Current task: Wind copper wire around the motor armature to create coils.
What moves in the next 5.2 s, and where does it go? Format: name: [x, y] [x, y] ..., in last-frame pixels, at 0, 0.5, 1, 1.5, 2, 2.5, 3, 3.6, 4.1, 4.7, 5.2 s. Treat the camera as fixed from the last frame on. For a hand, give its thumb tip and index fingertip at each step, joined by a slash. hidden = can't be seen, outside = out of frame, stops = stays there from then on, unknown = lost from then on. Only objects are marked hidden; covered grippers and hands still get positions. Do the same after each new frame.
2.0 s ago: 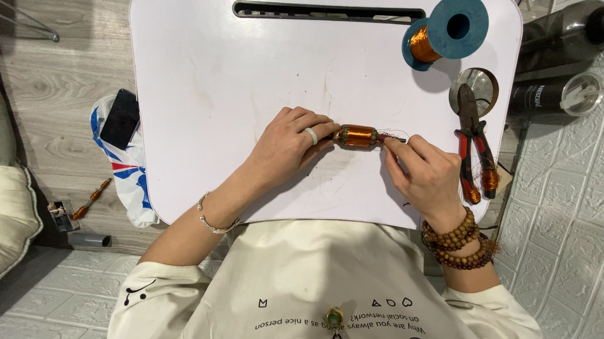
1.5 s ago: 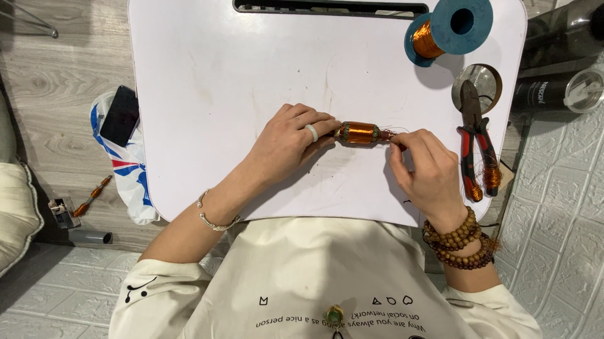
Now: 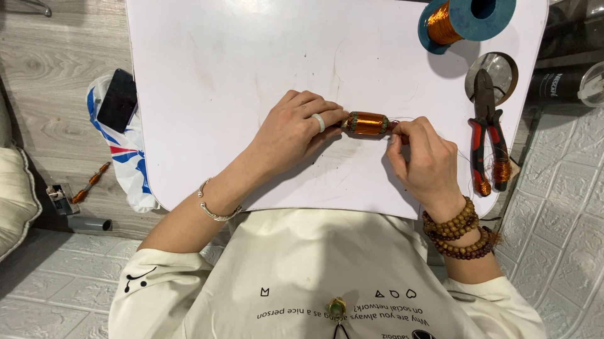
copper-wound motor armature: [367, 123] [371, 122] [375, 121] [373, 122] [373, 122] [372, 122] [377, 121] [372, 121] [319, 125] stops
thin copper wire strand: [400, 120] [399, 120] [400, 121] [399, 121] [399, 121] [395, 124] [401, 118] [408, 127] [409, 145] [381, 146] [209, 85]
left hand: [342, 127]/[347, 114] [355, 126]/[360, 120] [356, 122]/[359, 123] [354, 122]/[357, 124] [353, 123]/[356, 124] [354, 126]/[357, 118] [351, 124]/[354, 118] [338, 122]/[339, 117] [248, 103]/[251, 99] [184, 96]/[187, 94] [110, 59]/[113, 60]
right hand: [397, 133]/[397, 132] [395, 135]/[395, 134] [395, 135]/[395, 132] [393, 134]/[392, 134] [391, 133]/[390, 131] [392, 132]/[392, 129] [404, 129]/[402, 128] [417, 131]/[419, 133] [478, 169]/[490, 170] [567, 180]/[575, 183] [380, 167]/[388, 140]

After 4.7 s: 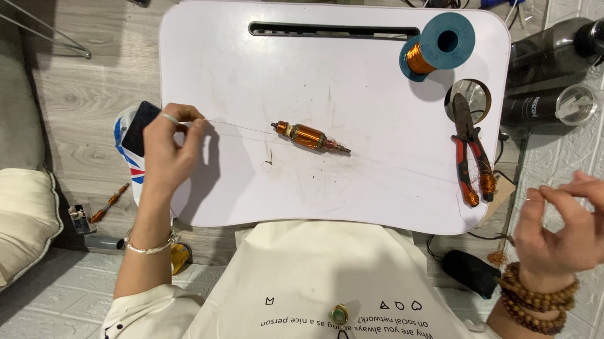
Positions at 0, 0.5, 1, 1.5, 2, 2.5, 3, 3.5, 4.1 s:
copper-wound motor armature: [308, 137] [308, 137] [308, 137] [308, 137] [308, 137] [296, 138] [304, 135] [313, 139] [370, 134]
thin copper wire strand: [368, 160] [219, 113] [228, 120] [336, 171] [274, 133] [275, 126] [275, 133] [277, 134] [243, 117]
left hand: [198, 120]/[201, 119] [138, 92]/[140, 93] [42, 83]/[45, 85] [282, 134]/[286, 124] [264, 130]/[259, 129] [264, 124]/[260, 124] [269, 128]/[267, 127] [268, 127]/[267, 127] [149, 103]/[147, 105]
right hand: [538, 187]/[545, 189] [371, 181]/[377, 156] [363, 157]/[369, 138] [363, 153]/[360, 141] [344, 167]/[344, 140] [308, 172]/[323, 167] [337, 159]/[341, 142] [337, 150]/[341, 143] [387, 145]/[389, 138]

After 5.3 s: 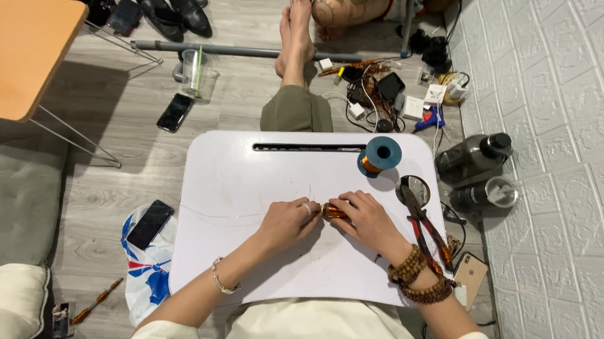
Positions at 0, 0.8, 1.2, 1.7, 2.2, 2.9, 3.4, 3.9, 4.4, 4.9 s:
copper-wound motor armature: [336, 211] [337, 209] [339, 211] [328, 201] [331, 202] [327, 214] [322, 209] [319, 209] [320, 213] [315, 206]
thin copper wire strand: [236, 216] [235, 216] [225, 242] [322, 250] [332, 236] [324, 248] [335, 242] [328, 224] [329, 231] [322, 229]
left hand: [317, 217]/[316, 213] [305, 218]/[305, 218] [286, 230]/[287, 229] [317, 298]/[314, 299] [333, 230]/[323, 227] [323, 212]/[332, 193] [321, 220]/[321, 186] [319, 219]/[316, 187] [323, 224]/[321, 197] [314, 211]/[319, 188]
right hand: [331, 220]/[331, 202] [335, 214]/[332, 200] [337, 216]/[333, 203] [330, 208]/[318, 188] [331, 237]/[323, 238] [344, 248]/[334, 258] [346, 238]/[337, 245] [332, 225]/[327, 226] [326, 230]/[322, 240] [325, 227]/[320, 236]

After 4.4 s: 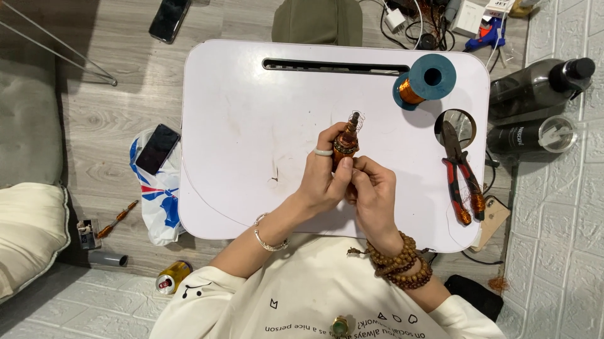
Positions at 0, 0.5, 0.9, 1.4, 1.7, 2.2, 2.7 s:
copper-wound motor armature: [344, 149] [340, 140] [321, 128] [342, 165] [345, 170] [342, 178] [324, 175]
thin copper wire strand: [353, 170] [347, 167] [360, 176] [392, 155] [399, 153] [409, 151] [403, 158]
left hand: [347, 162]/[347, 129] [339, 147]/[346, 118] [329, 134]/[328, 99] [336, 181]/[358, 138] [342, 186]/[360, 143] [338, 191]/[363, 156] [325, 185]/[348, 157]
right hand: [349, 168]/[344, 179] [350, 166]/[343, 176] [380, 193]/[374, 193] [427, 144]/[419, 144] [437, 135]/[431, 135] [446, 127]/[443, 127] [461, 135]/[460, 139]

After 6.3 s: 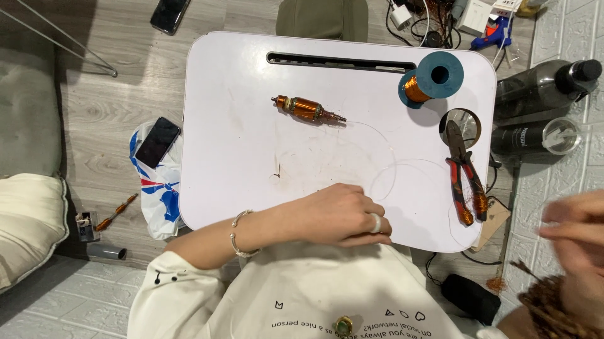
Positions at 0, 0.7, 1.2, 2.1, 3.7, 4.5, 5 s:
thin copper wire strand: [393, 168] [422, 202] [404, 195] [364, 187] [370, 229] [382, 224] [378, 195]
left hand: [386, 240]/[379, 231] [412, 202]/[414, 204] [394, 200]/[397, 201] [358, 207]/[357, 211] [333, 235]/[335, 229] [346, 232]/[336, 236] [322, 205]/[314, 209]
right hand: [557, 229]/[543, 235] [439, 188]/[439, 190] [412, 192]/[412, 195] [406, 218]/[404, 208] unknown

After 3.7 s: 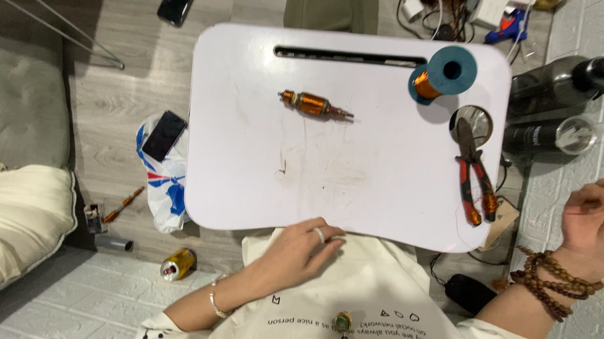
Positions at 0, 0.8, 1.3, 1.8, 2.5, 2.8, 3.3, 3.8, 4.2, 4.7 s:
thin copper wire strand: [377, 235] [390, 229] [386, 199] [392, 206] [370, 192] [376, 184] [401, 162] [421, 154] stops
left hand: [339, 241]/[341, 234] [352, 236]/[341, 240] [328, 209]/[320, 212] [353, 216]/[345, 213] [372, 194]/[350, 192] [354, 178]/[342, 176] [346, 144]/[343, 143] [343, 138]/[342, 134] stops

